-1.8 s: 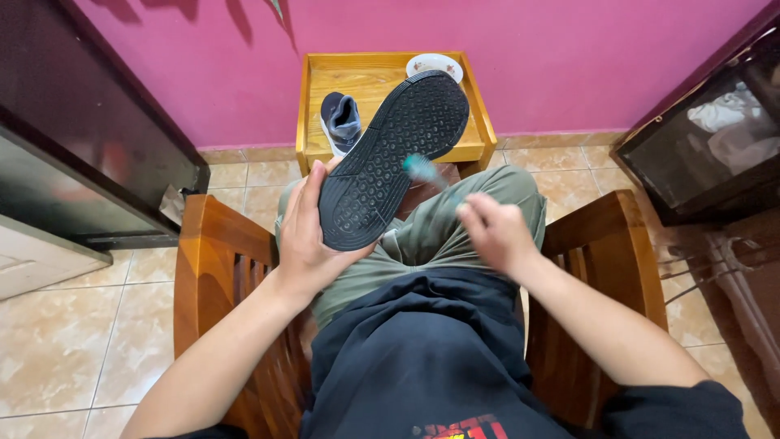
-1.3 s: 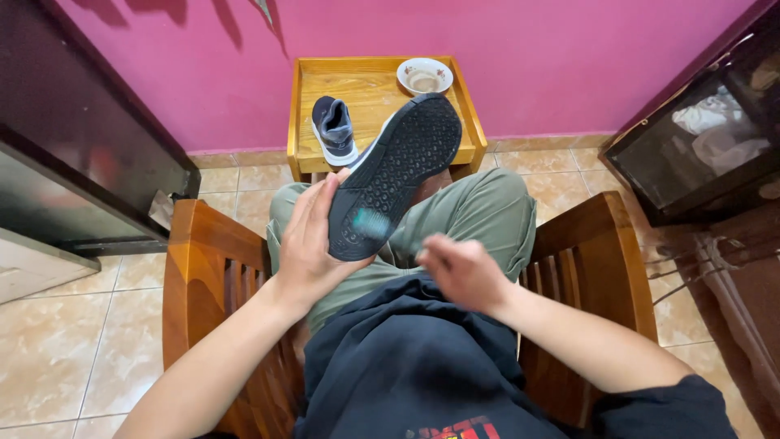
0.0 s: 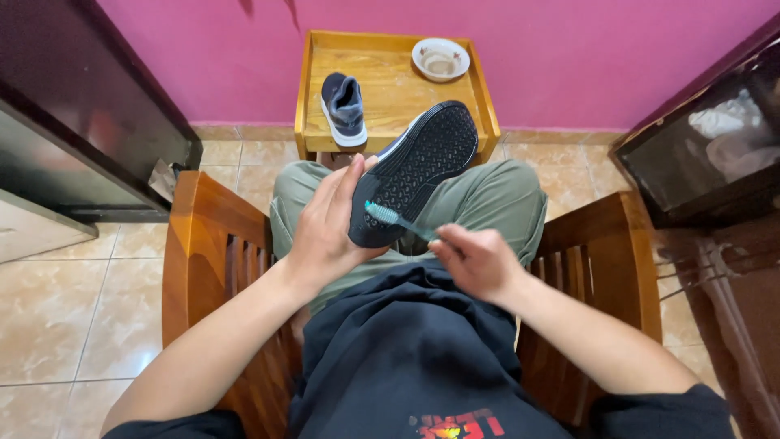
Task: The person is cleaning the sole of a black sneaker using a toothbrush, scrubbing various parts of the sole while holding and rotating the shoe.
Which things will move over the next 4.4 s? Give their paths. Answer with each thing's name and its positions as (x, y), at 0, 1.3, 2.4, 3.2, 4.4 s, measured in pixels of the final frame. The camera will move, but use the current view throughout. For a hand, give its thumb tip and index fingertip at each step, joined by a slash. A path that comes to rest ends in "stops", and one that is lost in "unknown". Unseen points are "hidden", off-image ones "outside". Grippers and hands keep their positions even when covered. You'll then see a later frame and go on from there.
dark sneaker with black sole: (411, 172) (418, 188) (414, 211) (415, 214) (403, 231)
teal toothbrush: (414, 227) (408, 234) (436, 198) (410, 240) (429, 208)
left hand: (394, 232)/(360, 154) (405, 249)/(372, 178) (415, 255)/(382, 205) (413, 258)/(384, 204) (402, 267)/(384, 205)
right hand: (431, 244)/(437, 241) (431, 249)/(438, 249) (459, 219)/(458, 216) (441, 251)/(443, 250) (457, 225)/(457, 219)

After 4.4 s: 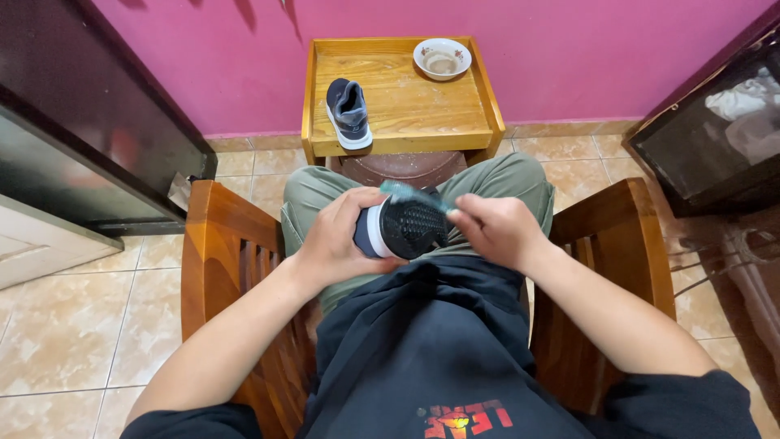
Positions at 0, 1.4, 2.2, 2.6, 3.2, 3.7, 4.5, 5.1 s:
dark sneaker with black sole: (402, 224) (400, 223) (393, 177) (396, 177) (394, 169) (394, 164) (394, 168) (394, 186)
teal toothbrush: (429, 201) (424, 224) (428, 227) (437, 232) (413, 247) (435, 222) (448, 215) (430, 231)
left hand: (402, 260)/(382, 200) (408, 264)/(383, 197) (401, 231)/(361, 184) (400, 239)/(360, 194) (396, 229)/(352, 184) (392, 231)/(335, 190) (399, 231)/(337, 188) (403, 227)/(362, 181)
right hand: (457, 217)/(457, 212) (445, 231)/(446, 226) (443, 235)/(442, 221) (455, 236)/(448, 221) (436, 248)/(433, 238) (454, 224)/(450, 212) (460, 218)/(456, 205) (458, 232)/(454, 217)

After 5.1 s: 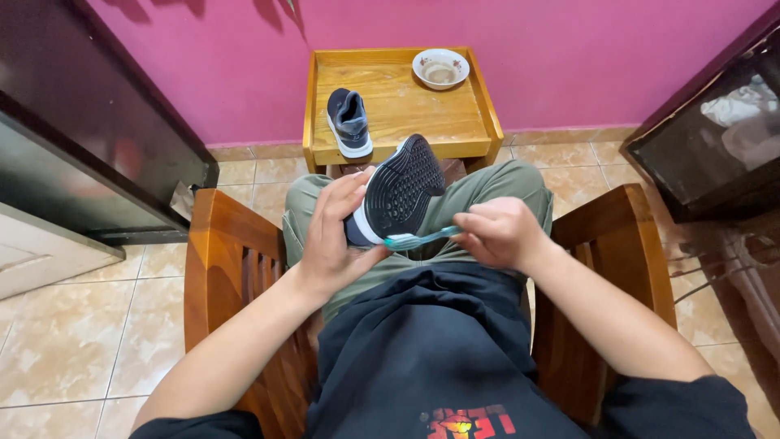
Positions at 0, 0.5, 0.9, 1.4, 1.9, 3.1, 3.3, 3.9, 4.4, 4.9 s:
dark sneaker with black sole: (396, 193) (413, 212) (401, 195) (401, 188) (406, 193) (428, 209) (434, 209) (438, 120) (370, 154) (369, 161)
teal toothbrush: (431, 237) (442, 209) (433, 215) (434, 211) (428, 199) (541, 138) (558, 134) (629, 55) (416, 157) (426, 143)
left hand: (406, 233)/(366, 188) (420, 256)/(390, 202) (402, 247)/(355, 186) (401, 244)/(355, 190) (405, 248)/(362, 196) (381, 247)/(350, 213) (388, 239)/(362, 188) (370, 177)/(363, 163) (312, 214)/(315, 206) (304, 216)/(317, 209)
right hand: (460, 238)/(455, 223) (460, 218)/(460, 208) (448, 232)/(446, 225) (448, 220)/(454, 224) (438, 223)/(450, 240) (561, 148)/(528, 171) (567, 147)/(538, 168) (618, 87)/(569, 100) (448, 167)/(456, 174) (441, 162)/(444, 169)

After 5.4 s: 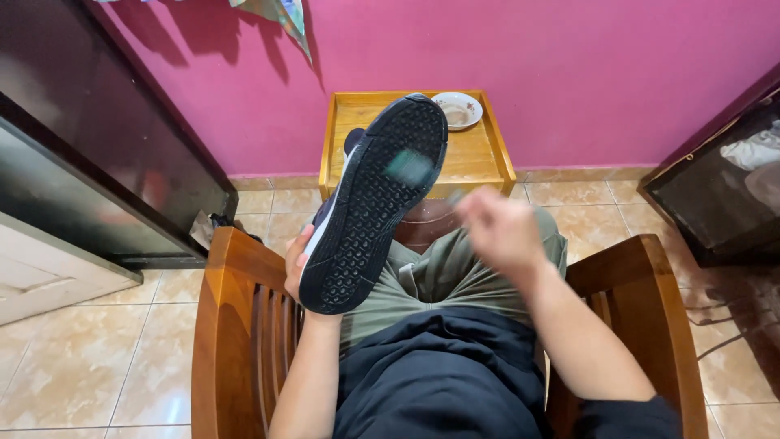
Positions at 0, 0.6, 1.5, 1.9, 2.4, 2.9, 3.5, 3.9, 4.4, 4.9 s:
dark sneaker with black sole: (372, 202) (361, 196) (373, 202) (377, 196) (388, 200) (372, 198) (366, 201) (357, 193) (378, 205) (390, 222)
teal toothbrush: (441, 187) (443, 191) (455, 192) (451, 192) (404, 266) (446, 219) (470, 198) (484, 177) (453, 217) (506, 156)
left hand: (319, 250)/(312, 249) (302, 252)/(309, 237) (318, 247)/(314, 245) (327, 243)/(316, 237) (346, 245)/(324, 236) (306, 246)/(314, 230) (289, 243)/(300, 220) (274, 251)/(282, 231) (280, 274)/(284, 260) (312, 307)/(307, 299)
right hand: (462, 204)/(461, 215) (469, 214)/(470, 220) (482, 214)/(482, 213) (470, 216)/(469, 224) (429, 277)/(437, 284) (461, 232)/(465, 233) (486, 209)/(484, 206) (502, 195)/(500, 199) (465, 232)/(467, 238) (523, 192)/(511, 204)

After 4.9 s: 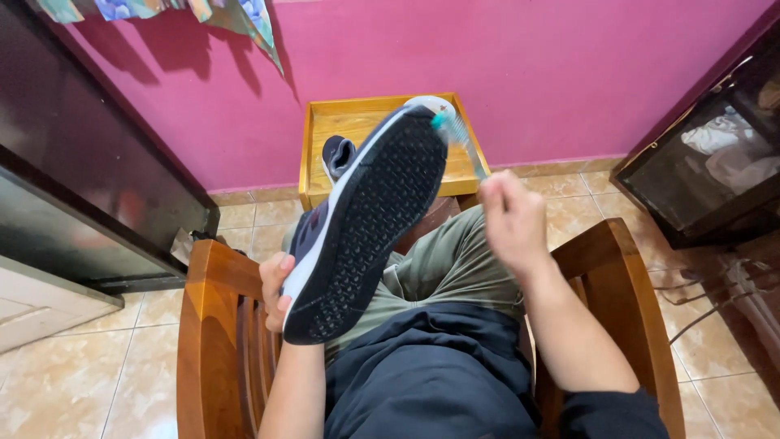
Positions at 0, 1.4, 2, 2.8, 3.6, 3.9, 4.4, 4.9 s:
dark sneaker with black sole: (363, 222) (370, 207) (376, 216) (376, 212) (384, 213) (385, 214) (385, 213) (393, 218)
teal toothbrush: (469, 151) (407, 226) (396, 247) (398, 231) (456, 199) (434, 217) (471, 182) (474, 184)
left hand: (291, 310)/(286, 303) (339, 260)/(328, 247) (364, 251)/(350, 219) (372, 251)/(334, 220) (366, 255)/(338, 235) (365, 256)/(336, 236) (356, 257)/(329, 242) (375, 257)/(342, 236)
right hand: (487, 184)/(479, 197) (423, 245)/(431, 253) (407, 260)/(417, 273) (411, 252)/(418, 264) (454, 224)/(456, 234) (443, 234)/(441, 248) (476, 205)/(474, 228) (478, 207)/(466, 237)

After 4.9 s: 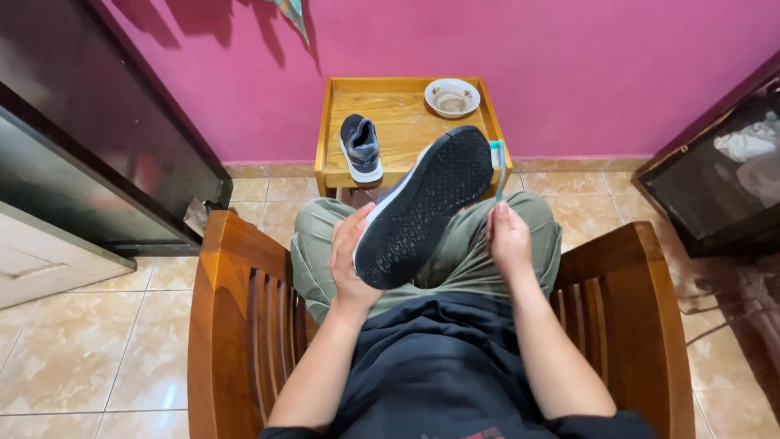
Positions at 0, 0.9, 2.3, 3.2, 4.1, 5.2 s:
dark sneaker with black sole: (422, 206) (413, 203) (658, 164) (685, 158) (629, 151) (533, 151)
teal toothbrush: (501, 177) (482, 176) (773, 203) outside (732, 174) (627, 150)
left hand: (399, 245)/(367, 221) (386, 246)/(358, 227) (564, 171)/(560, 151) (598, 163)/(587, 134) (562, 160)/(559, 148) (459, 189)/(450, 167)
right hand: (503, 201)/(488, 231) (489, 207)/(484, 229) (755, 240)/(713, 265) (768, 242)/(711, 267) (714, 214)/(674, 238) (619, 189)/(586, 223)

